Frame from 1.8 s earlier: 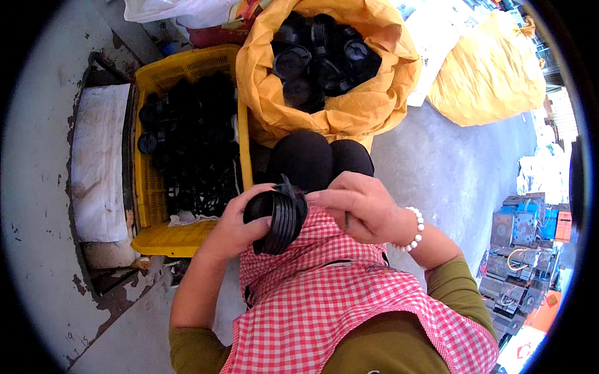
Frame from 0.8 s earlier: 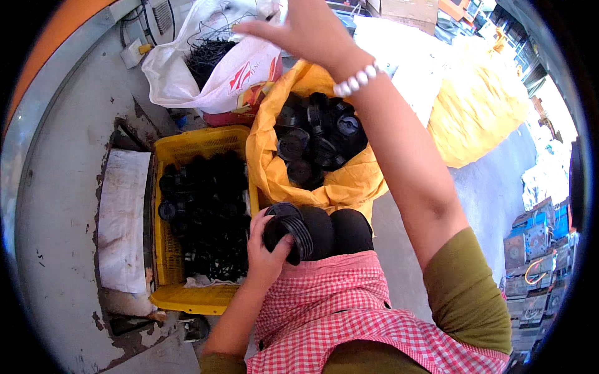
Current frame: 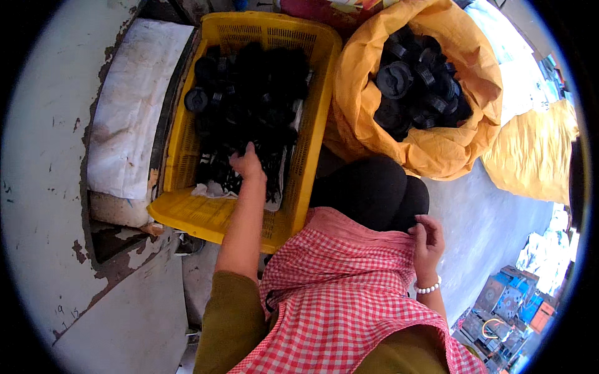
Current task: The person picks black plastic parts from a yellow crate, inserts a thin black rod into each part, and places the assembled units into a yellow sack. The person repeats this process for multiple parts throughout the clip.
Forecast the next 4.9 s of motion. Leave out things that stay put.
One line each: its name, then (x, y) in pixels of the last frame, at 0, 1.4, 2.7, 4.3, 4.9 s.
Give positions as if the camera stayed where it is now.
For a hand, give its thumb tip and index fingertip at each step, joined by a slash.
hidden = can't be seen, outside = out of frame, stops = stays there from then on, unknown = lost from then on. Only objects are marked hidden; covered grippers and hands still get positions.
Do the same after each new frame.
bunch of black plastic caps: hidden (366, 206) (367, 239) (347, 254) (349, 273)
thin black plastic rod: hidden (329, 186) (361, 212) (407, 220) (380, 233)
left hand: (249, 141)/(233, 153) (319, 223)/(295, 207) (333, 257)/(351, 226) (355, 257)/(362, 237) (345, 277)/(358, 254)
right hand: (419, 228)/(420, 220) (435, 200)/(412, 183) (402, 233)/(399, 226) (432, 237)/(410, 201) (376, 254)/(381, 246)

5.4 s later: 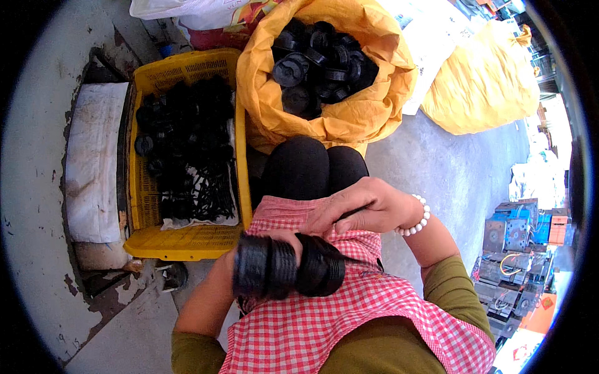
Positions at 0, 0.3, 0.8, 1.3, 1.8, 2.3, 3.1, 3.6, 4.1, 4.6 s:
bunch of black plastic caps: (288, 266) (291, 206) (260, 211) (283, 208) (256, 180) (329, 13) hidden hidden hidden hidden
thin black plastic rod: (350, 213) (339, 194) (325, 169) (317, 167) outside hidden hidden hidden hidden hidden
bunch of black plastic caps: hidden hidden hidden hidden hidden hidden hidden (184, 206) (177, 199) (266, 185)
left hand: (276, 268)/(292, 259) (284, 226)/(283, 189) (247, 223)/(253, 194) (284, 231)/(273, 196) (257, 183)/(245, 162) (341, 24)/outside (197, 207)/(178, 199) (196, 209)/(176, 209) (188, 210)/(162, 204) (282, 233)/(235, 206)
right hand: (333, 230)/(317, 228) (308, 198)/(310, 197) (316, 190)/(305, 174) (307, 171)/(310, 176) unknown

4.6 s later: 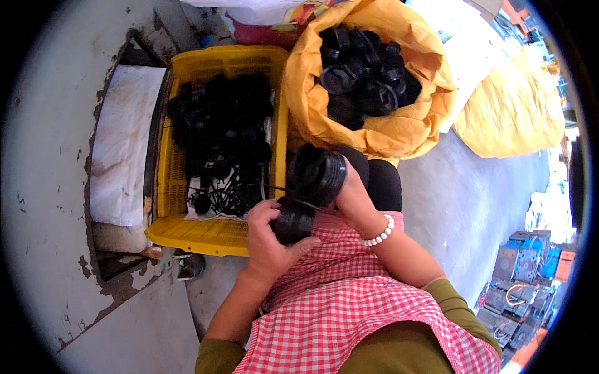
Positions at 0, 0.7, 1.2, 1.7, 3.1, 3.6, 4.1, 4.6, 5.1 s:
bunch of black plastic caps: (307, 192) (321, 200) (339, 201) (339, 181) (331, 211) (339, 225) (331, 228) (301, 224) (328, 230)
thin black plastic rod: (292, 194) (323, 201) (335, 204) (341, 177) (361, 181) (353, 176) (343, 178) (334, 179) (348, 183)
left hand: (317, 241)/(275, 210) (310, 223)/(301, 206) (319, 222)/(312, 199) (317, 208)/(318, 195) (299, 205)/(300, 182) (339, 245)/(337, 211) (331, 249)/(330, 210) (269, 224)/(295, 199) (325, 252)/(329, 224)
right hand: (314, 171)/(316, 159) (338, 183)/(324, 174) (364, 214)/(345, 198) (361, 205)/(353, 174) (368, 215)/(355, 183) (368, 193)/(346, 178) (359, 198)/(360, 187) (355, 191)/(338, 184) (343, 198)/(353, 192)

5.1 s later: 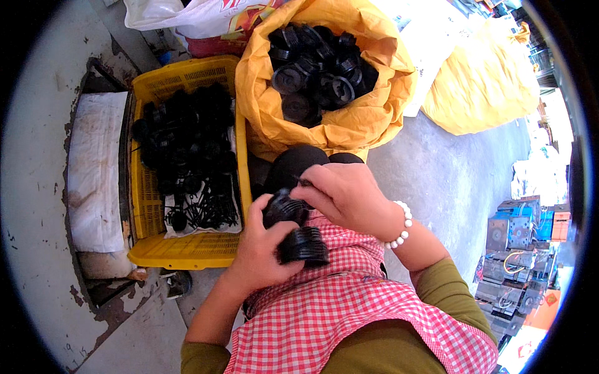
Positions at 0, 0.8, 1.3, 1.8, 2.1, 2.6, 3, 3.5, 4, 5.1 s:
bunch of black plastic caps: (294, 231) (267, 184) (289, 201) (330, 42) hidden hidden hidden hidden hidden hidden
bunch of black plastic caps: hidden hidden hidden hidden hidden hidden (216, 173) (208, 213) (207, 215) (208, 201)
left hand: (295, 254)/(293, 225) (276, 204)/(255, 171) (302, 233)/(288, 197) (351, 44)/(320, 37) (228, 140)/(221, 137) (221, 175)/(212, 187) (227, 175)/(215, 178) (197, 217)/(202, 216) (198, 229)/(203, 226) (186, 229)/(176, 223)
right hand: (299, 198)/(309, 190) outside (292, 171)/(291, 156) (362, 167)/(357, 166) (367, 176)/(364, 177) (360, 177)/(358, 178) (358, 178)/(357, 179) (344, 174)/(341, 174) (320, 188)/(318, 186) (240, 210)/(237, 195)

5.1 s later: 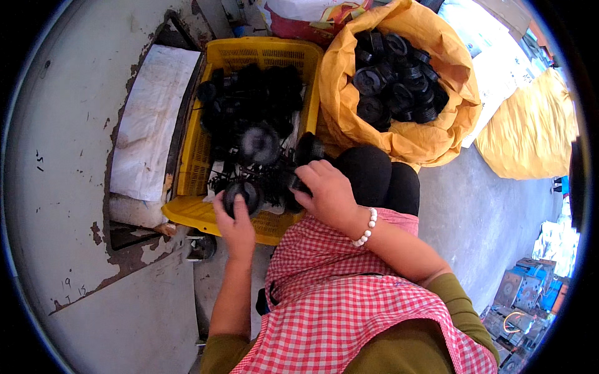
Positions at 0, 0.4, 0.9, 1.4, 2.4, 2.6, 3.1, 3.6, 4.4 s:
bunch of black plastic caps: (270, 174) (274, 172) (278, 174) (287, 185) (346, 187) (361, 181) (358, 228) (369, 217) (353, 240)
thin black plastic rod: (265, 174) (271, 177) (279, 182) (288, 187) hidden hidden hidden (336, 191) hidden
left hand: (238, 196)/(227, 188) (249, 195)/(257, 188) (247, 196)/(262, 185) (282, 207)/(278, 188) (306, 233)/(307, 194) (314, 246)/(320, 206) (315, 197)/(333, 174) (364, 227)/(369, 186) (349, 247)/(360, 217)
right hand: (300, 191)/(302, 175) (291, 205)/(281, 189) (296, 211)/(290, 193) (310, 231)/(304, 203) (348, 203)/(348, 185) (351, 201)/(350, 186) (371, 246)/(356, 229) (386, 200)/(381, 185) (387, 219)/(380, 206)

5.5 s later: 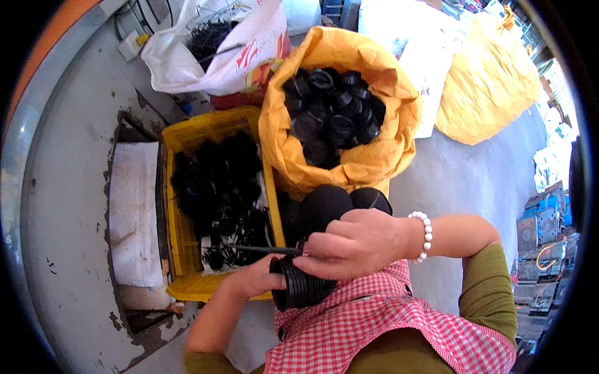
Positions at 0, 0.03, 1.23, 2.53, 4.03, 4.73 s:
bunch of black plastic caps: (301, 282) (300, 283) (221, 227) hidden hidden hidden
black plastic caps on a stem: hidden hidden hidden hidden (310, 219) (351, 216)
left hand: (295, 285)/(310, 260) (294, 286)/(309, 260) (232, 236)/(211, 220) (338, 111)/(301, 75) (318, 240)/(328, 248) (264, 242)/(253, 242)
right hand: (327, 260)/(303, 260) (326, 262)/(304, 261) outside (367, 55)/(373, 48) (355, 223)/(341, 208) (370, 208)/(361, 202)

